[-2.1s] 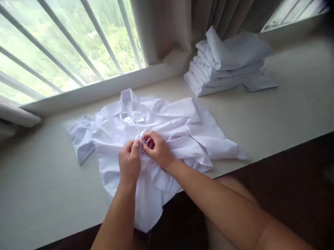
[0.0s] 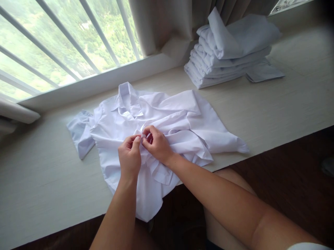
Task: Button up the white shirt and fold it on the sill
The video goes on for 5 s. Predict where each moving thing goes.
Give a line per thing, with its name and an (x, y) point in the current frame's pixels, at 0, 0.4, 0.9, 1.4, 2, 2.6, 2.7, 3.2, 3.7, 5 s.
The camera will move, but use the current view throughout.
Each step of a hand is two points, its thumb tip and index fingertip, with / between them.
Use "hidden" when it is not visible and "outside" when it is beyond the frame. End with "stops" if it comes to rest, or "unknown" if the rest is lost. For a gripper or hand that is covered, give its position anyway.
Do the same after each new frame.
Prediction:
white collared button-up shirt: (149, 133) (150, 133) (147, 135) (145, 138) stops
left hand: (140, 137)/(143, 137) (140, 137)/(143, 137) (141, 138)/(145, 138) (142, 139)/(142, 145) (142, 142)/(144, 145) (141, 142)/(144, 146) (142, 142)/(143, 146) (142, 142)/(143, 147) stops
right hand: (143, 139)/(143, 135) (143, 139)/(144, 136) (143, 140)/(145, 138) (139, 145)/(144, 143) (140, 147)/(144, 145) stops

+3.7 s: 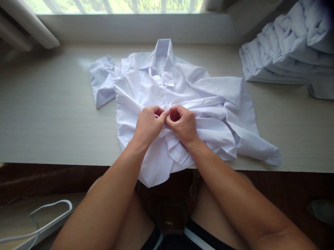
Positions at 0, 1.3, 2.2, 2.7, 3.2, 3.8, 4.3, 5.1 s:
right hand: (165, 117)/(167, 117) (165, 117)/(168, 118) (166, 109)/(169, 117) (170, 106)/(171, 114) stops

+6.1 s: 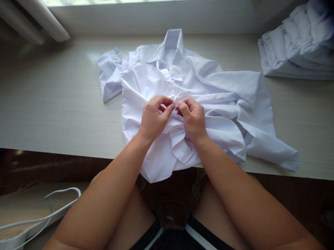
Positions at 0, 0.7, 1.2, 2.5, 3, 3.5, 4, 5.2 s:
white collared button-up shirt: (182, 103) (182, 103) (181, 103) (179, 106) (178, 108) (178, 113) (179, 121) (186, 146)
left hand: (174, 106)/(174, 106) (174, 106)/(175, 106) (176, 105)/(172, 108) (175, 104)/(169, 110) (173, 107)/(170, 111) (174, 118)/(164, 119) (161, 122)/(147, 131) (133, 180)/(127, 178)
right hand: (177, 99)/(178, 110) (177, 101)/(178, 110) (173, 104)/(177, 113) (172, 105)/(175, 113) (170, 105)/(174, 109) (165, 112)/(172, 113) (193, 121)/(195, 122) (235, 174)/(231, 173)

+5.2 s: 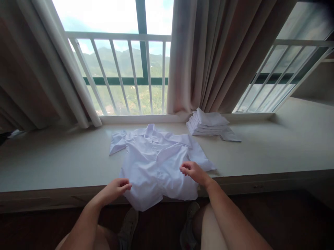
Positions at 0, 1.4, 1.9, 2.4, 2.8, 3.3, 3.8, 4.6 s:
white collared button-up shirt: (159, 161) (160, 155) stops
left hand: (134, 186)/(128, 192) (151, 145)/(148, 147) (147, 146)/(146, 145) (155, 145)/(155, 145) stops
right hand: (179, 169)/(182, 173) (165, 141)/(165, 144) (162, 142)/(162, 144) (159, 143)/(157, 146) (158, 143)/(157, 146) (156, 145)/(156, 147) stops

